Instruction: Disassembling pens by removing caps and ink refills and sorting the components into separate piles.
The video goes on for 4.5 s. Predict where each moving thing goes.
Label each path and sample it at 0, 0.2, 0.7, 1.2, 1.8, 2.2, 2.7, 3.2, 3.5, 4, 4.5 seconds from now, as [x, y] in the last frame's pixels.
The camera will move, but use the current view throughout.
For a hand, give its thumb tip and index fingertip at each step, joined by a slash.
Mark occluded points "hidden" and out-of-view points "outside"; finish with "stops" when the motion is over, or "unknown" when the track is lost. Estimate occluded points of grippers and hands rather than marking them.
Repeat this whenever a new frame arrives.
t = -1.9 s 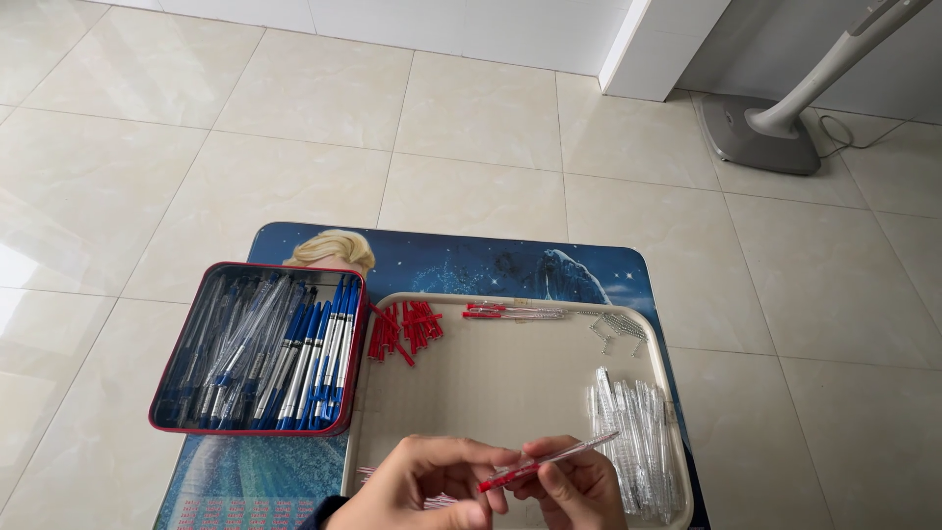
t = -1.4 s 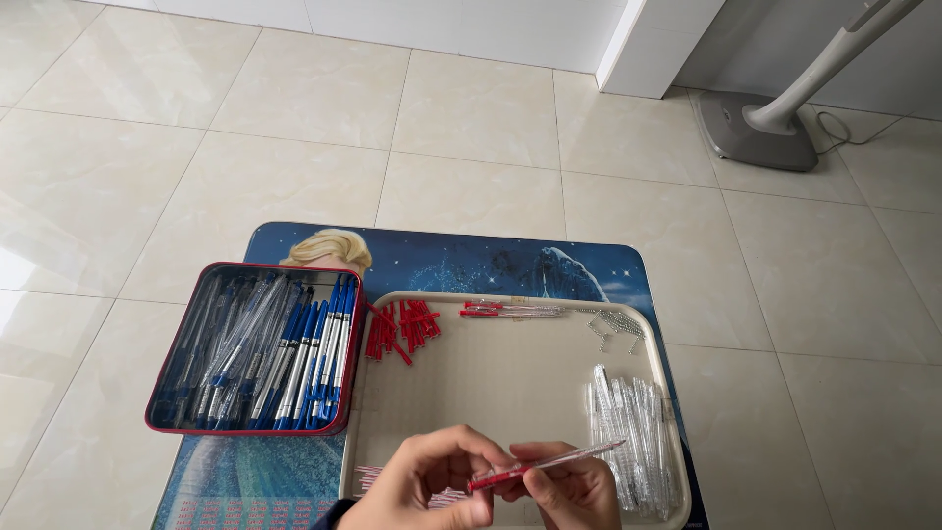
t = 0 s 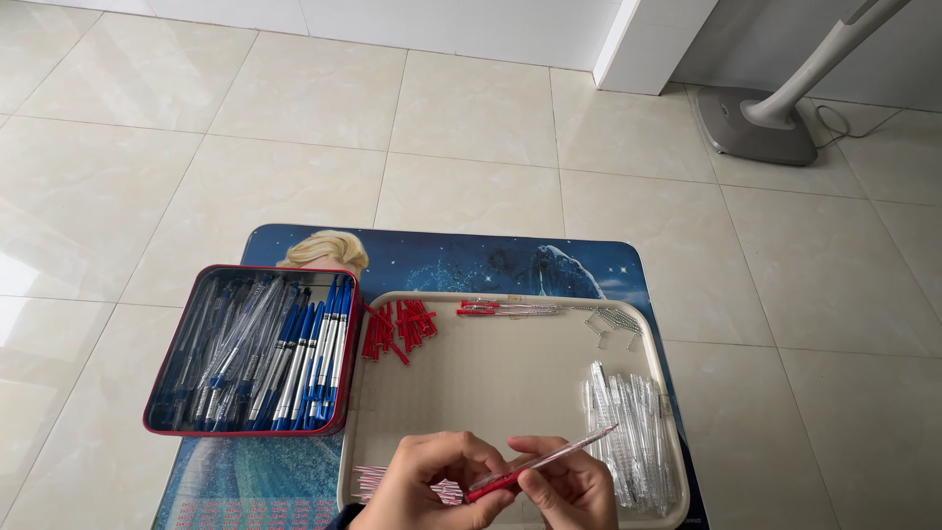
clear pen with red top: [542, 461] [534, 468] [576, 428] [571, 432] [517, 316] [510, 321] stops
small metal spring: hidden hidden hidden hidden hidden hidden hidden hidden hidden [662, 355] [596, 472]
left hand: [509, 503]/[499, 488] [501, 503]/[491, 492] [505, 446]/[518, 430] [520, 431]/[524, 426] [476, 328]/[482, 319] [465, 412]/[467, 422] [420, 492]/[416, 482] [407, 425]/[404, 427] [403, 422]/[399, 424] [408, 428]/[403, 431] [561, 524]/outside
right hand: [521, 479]/[516, 446] [516, 484]/[509, 450] [560, 436]/[549, 420] [546, 442]/[539, 409] [537, 456]/[527, 427] [546, 461]/[533, 436] [537, 493]/[526, 475] [667, 367]/[658, 353] [641, 346]/[630, 339] [669, 363]/[663, 351] [601, 488]/[595, 457]

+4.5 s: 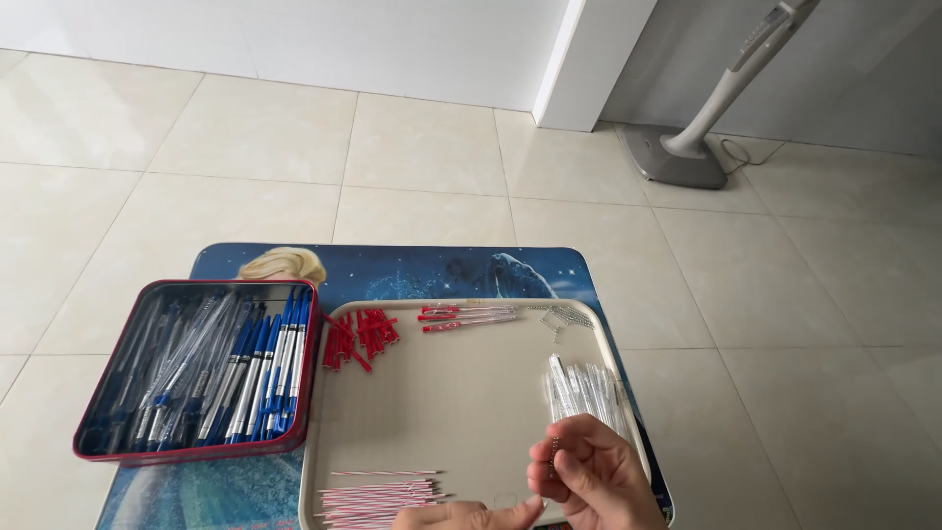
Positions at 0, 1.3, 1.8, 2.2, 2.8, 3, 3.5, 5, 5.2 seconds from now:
red striped ink refill: hidden [513, 514] [499, 510] [498, 513] [469, 489] [447, 481] [442, 501] hidden hidden
small metal spring: [553, 448] [524, 498] [509, 491] [508, 494] [487, 481] [468, 477] hidden hidden hidden
clear pen barrel: hidden hidden [626, 426] [628, 426] [577, 462] [534, 477] [500, 494] [484, 454] [481, 458]
left hand: [527, 506]/[505, 523] [502, 526]/[509, 515] [494, 522]/[503, 505] [494, 526]/[504, 504] [453, 496]/[470, 494] [426, 499]/[447, 482] [429, 515]/[440, 492] [388, 423]/[379, 405] [391, 423]/[374, 410]
right hand: [559, 462]/[551, 434] [563, 488]/[553, 462] [612, 426]/[626, 428] [610, 420]/[624, 425] [570, 467]/[550, 450] [533, 484]/[513, 471] [496, 511]/[482, 488] [459, 467]/[460, 448] [458, 469]/[459, 451]

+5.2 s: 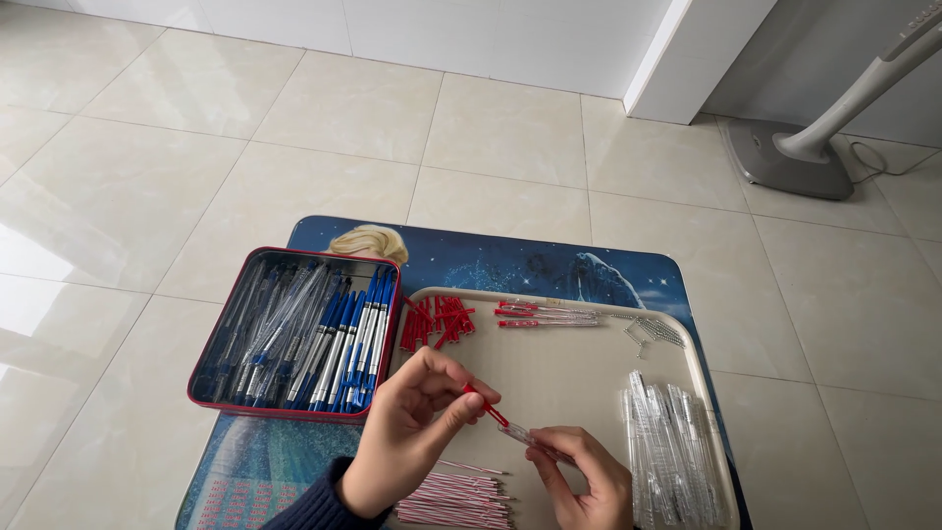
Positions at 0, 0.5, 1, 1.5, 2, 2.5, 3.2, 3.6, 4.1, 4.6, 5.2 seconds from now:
clear pen barrel: [556, 453] [559, 454] [568, 451] [572, 450] [571, 449] [572, 447] [567, 449] [537, 413] [556, 304] stops
red pen cap: [489, 408] [492, 410] [527, 426] [536, 419] [532, 423] [531, 421] [528, 420] [505, 408] [529, 304] [516, 301] [516, 301]
left hand: [477, 403]/[461, 388] [480, 408]/[462, 395] [516, 440]/[517, 412] [507, 433]/[514, 397] [510, 428]/[516, 418] [506, 432]/[518, 402] [515, 440]/[523, 391] [499, 408]/[494, 406] [502, 305]/[504, 307] [501, 341]/[505, 338] [446, 452]/[446, 448]
right hand: [530, 460]/[534, 442] [534, 461]/[533, 441] [541, 457]/[550, 422] [550, 455]/[550, 434] [543, 453]/[560, 415] [546, 451]/[551, 437] [546, 454]/[545, 435] [529, 447]/[539, 417] [544, 449]/[551, 424] [548, 448]/[558, 423] [538, 457]/[544, 435]

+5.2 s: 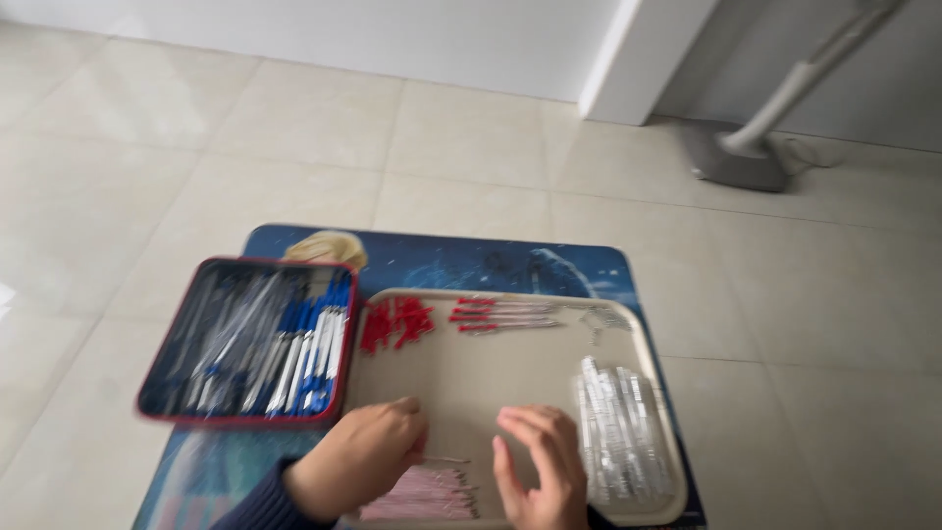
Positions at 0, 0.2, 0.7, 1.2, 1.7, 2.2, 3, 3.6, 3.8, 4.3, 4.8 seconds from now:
red striped ink refill: [433, 461] [433, 442] [430, 397] [435, 415] [439, 413] [552, 482] [541, 499] [505, 482] [506, 482] [511, 486] [520, 507]
small metal spring: hidden hidden hidden hidden hidden [585, 444] [557, 480] [518, 459] [519, 461] [525, 464] [542, 483]
clear pen barrel: hidden hidden hidden hidden hidden hidden hidden hidden [667, 423] [689, 394] [601, 422]
left hand: [412, 452]/[412, 448] [410, 437]/[410, 429] [412, 413]/[411, 416] [423, 428]/[416, 430] [421, 433]/[427, 426] [530, 459]/[492, 461] [521, 487]/[517, 470] [502, 502]/[517, 465] [502, 504]/[519, 467] [503, 502]/[525, 472] [504, 518]/[532, 498]
right hand: [499, 448]/[502, 426] [555, 460]/[554, 441] [615, 342]/[599, 341] [616, 335]/[609, 340] [635, 369]/[611, 359] [584, 459]/[576, 450] [548, 495]/[553, 496] [666, 427]/[669, 420] [654, 427]/[660, 426] [681, 410]/[675, 402] [610, 428]/[598, 395]

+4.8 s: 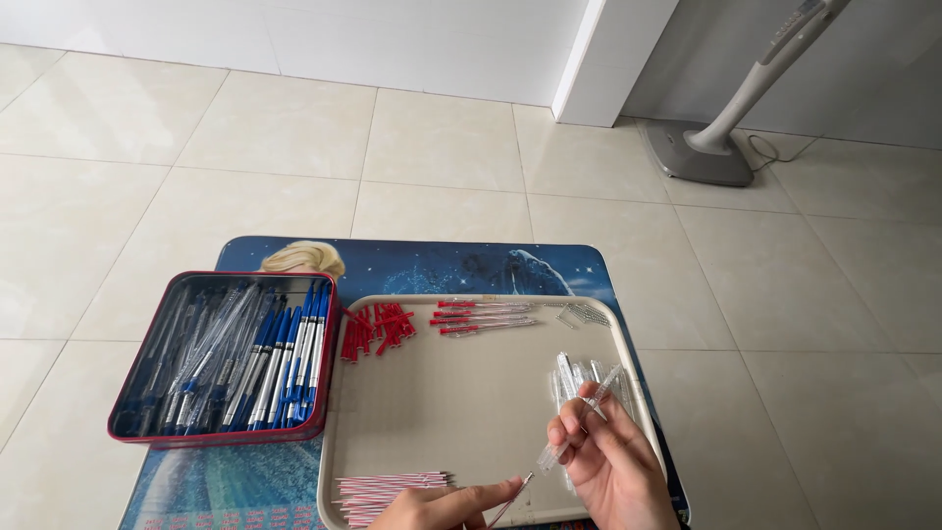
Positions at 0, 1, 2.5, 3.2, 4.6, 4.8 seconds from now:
clear pen barrel: [580, 417] [509, 419] [518, 416] [513, 439] [525, 454] [519, 448]
red pen cap: hidden hidden [437, 441] [471, 458] stops
left hand: [490, 519]/[517, 497] [400, 371]/[396, 362] [413, 444]/[425, 449] [453, 478]/[450, 447] [438, 451]/[453, 443] [440, 453]/[455, 446]
right hand: [589, 423]/[576, 391] [515, 426]/[497, 411] [511, 428]/[500, 406] [507, 448]/[492, 432] [498, 464]/[492, 453] [499, 462]/[496, 449]

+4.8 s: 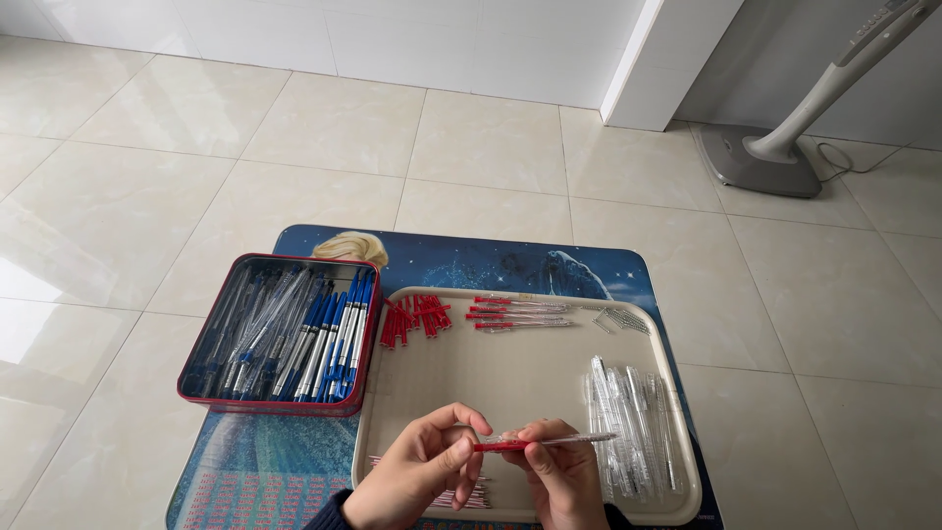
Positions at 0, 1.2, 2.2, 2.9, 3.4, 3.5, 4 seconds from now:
clear pen barrel: [548, 442] [547, 446] [543, 446] [525, 313] stops
red pen cap: [499, 446] [498, 452] [495, 458] [489, 312] stops
left hand: [470, 437]/[485, 432] [472, 446]/[490, 420] [462, 448]/[492, 431] [468, 314]/[475, 313] [469, 308]/[477, 303] [474, 319]/[479, 311] [426, 480]/[424, 464]
right hand: [527, 453]/[525, 441] [520, 458]/[516, 438] [522, 458]/[520, 448] [512, 439]/[512, 399] [521, 437]/[518, 404] stops

